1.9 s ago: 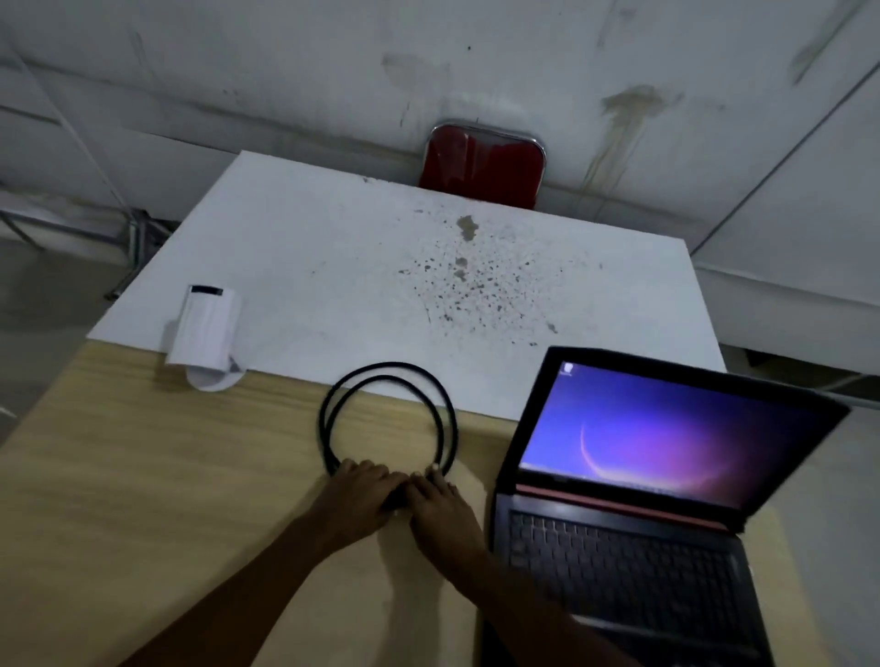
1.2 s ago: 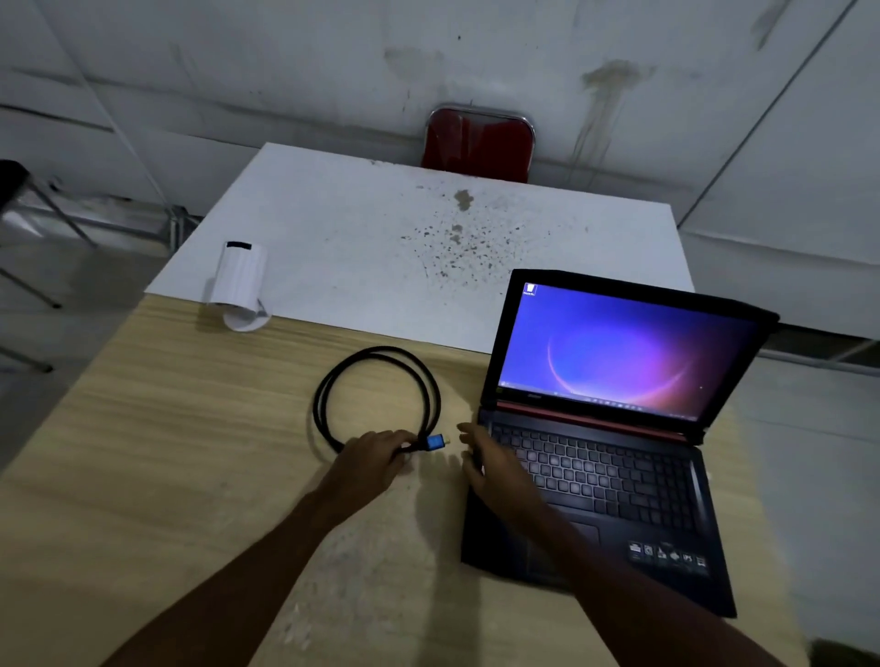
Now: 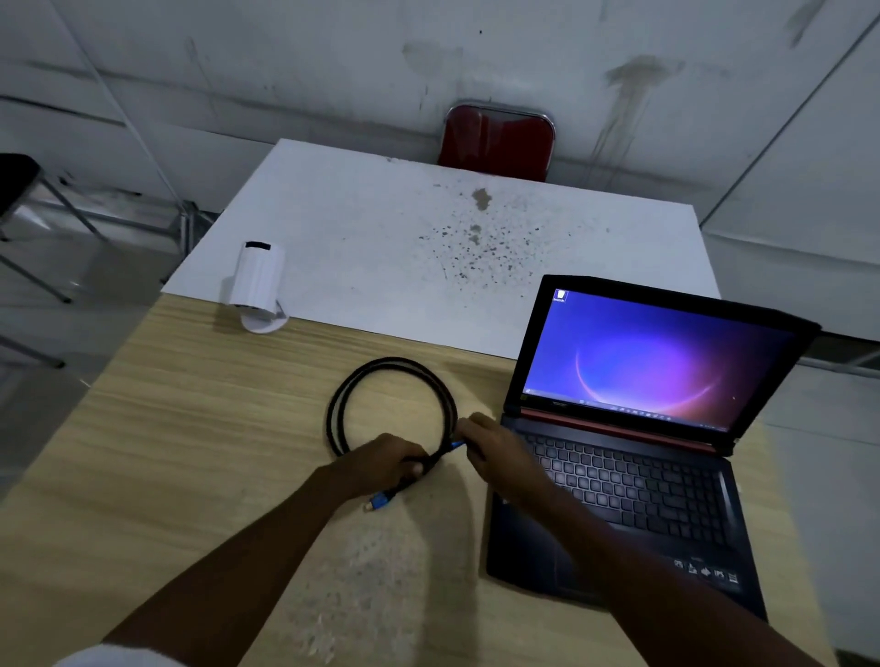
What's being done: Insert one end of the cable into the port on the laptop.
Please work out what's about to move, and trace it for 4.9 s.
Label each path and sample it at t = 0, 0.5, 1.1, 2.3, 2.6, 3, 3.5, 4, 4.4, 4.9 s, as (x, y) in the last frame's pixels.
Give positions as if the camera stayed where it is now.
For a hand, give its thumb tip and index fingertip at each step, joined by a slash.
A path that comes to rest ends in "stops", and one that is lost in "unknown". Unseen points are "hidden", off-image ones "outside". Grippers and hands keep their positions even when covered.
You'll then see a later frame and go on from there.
black cable with blue connectors: (392, 424) (354, 404) (376, 460) (361, 480) (360, 482) (349, 484) stops
left hand: (417, 467)/(424, 468) (426, 417)/(424, 412) (512, 485)/(520, 475) (458, 428)/(462, 425) (471, 448)/(476, 434) (449, 442)/(457, 436) (473, 453)/(473, 447) (476, 450)/(474, 445) (469, 456)/(478, 446) (463, 456)/(478, 446)
right hand: (467, 443)/(456, 437) (471, 407)/(469, 401) (481, 461)/(473, 463) (486, 429)/(479, 425) (510, 438)/(497, 425) (504, 478)/(522, 422) (495, 489)/(514, 420) stops

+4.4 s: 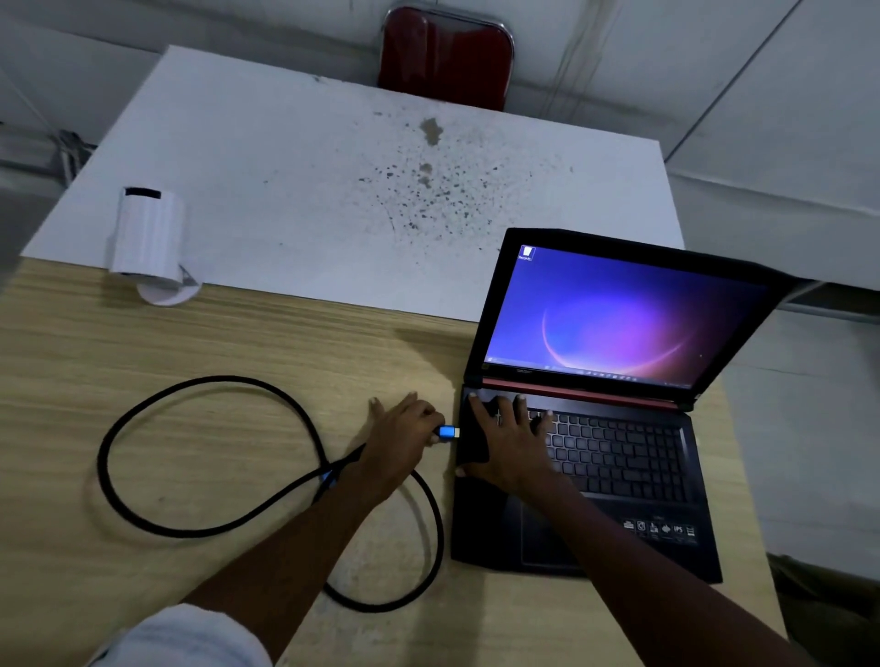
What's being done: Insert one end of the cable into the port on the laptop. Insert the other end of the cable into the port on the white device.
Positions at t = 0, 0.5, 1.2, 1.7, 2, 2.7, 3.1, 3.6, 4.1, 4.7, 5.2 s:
black cable with blue connectors: (294, 485) (294, 484) (295, 481) (297, 480) (304, 479) (291, 479) (272, 418) (328, 438) (327, 482) (329, 433) (325, 430)
left hand: (429, 435)/(439, 422) (422, 435)/(438, 422) (436, 439)/(441, 424) (434, 438)/(445, 430) (438, 428)/(446, 416) (257, 423)/(281, 404) (202, 257)/(206, 255) (340, 376)/(343, 369) (350, 488)/(372, 463) (244, 453)/(214, 437) (251, 450)/(240, 411)
right hand: (454, 469)/(475, 393) (455, 468)/(475, 393) (455, 469)/(475, 393) (455, 470)/(473, 393) (456, 471)/(474, 393) (363, 449)/(362, 447) (360, 363)/(354, 365) (409, 422)/(423, 403) (376, 426)/(373, 444) (420, 427)/(412, 431) (379, 426)/(387, 418)

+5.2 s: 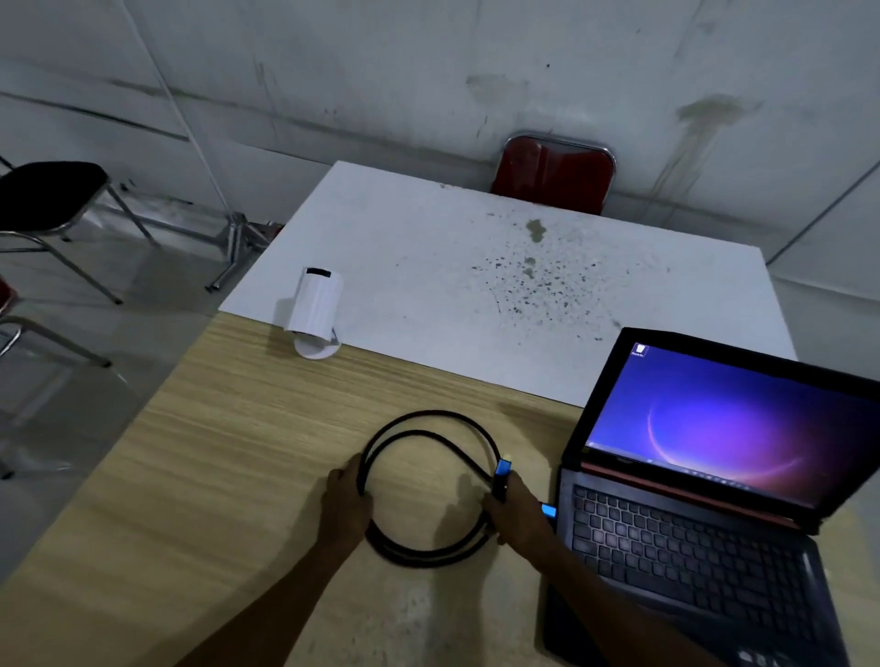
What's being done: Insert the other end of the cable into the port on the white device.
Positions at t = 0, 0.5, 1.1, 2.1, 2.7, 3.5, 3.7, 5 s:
black cable with blue connectors: (433, 488) (427, 474) (427, 462) (432, 481) (435, 481) (432, 476) (433, 476) (452, 463)
small white projector: (316, 308) (316, 308) (317, 307) (481, 346) (487, 355) (485, 353) (485, 352) (501, 355)
left hand: (368, 495)/(361, 458) (352, 402)/(348, 375) (339, 323)/(295, 282) (502, 367)/(498, 311) (507, 354)/(498, 315) (507, 354)/(499, 316) (507, 355)/(498, 315) (511, 375)/(487, 338)
right hand: (485, 493)/(490, 486) (482, 442)/(485, 440) (489, 406)/(488, 402) (490, 408)/(495, 408) (494, 404)/(489, 401) (487, 377)/(482, 378) (487, 375)/(479, 377) (503, 384)/(513, 362)

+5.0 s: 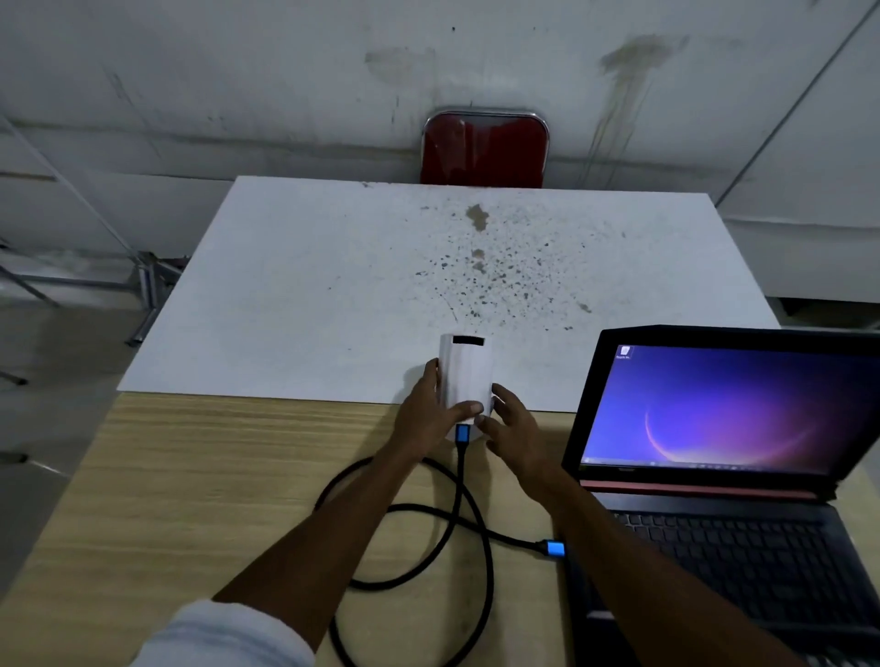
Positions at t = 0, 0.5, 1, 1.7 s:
left hand: (483, 404)/(446, 362) (489, 401)/(453, 365) (480, 400)/(445, 369) (465, 397)/(432, 377)
right hand: (475, 416)/(482, 384) (485, 403)/(494, 384) (488, 410)/(495, 391) (488, 400)/(508, 388)

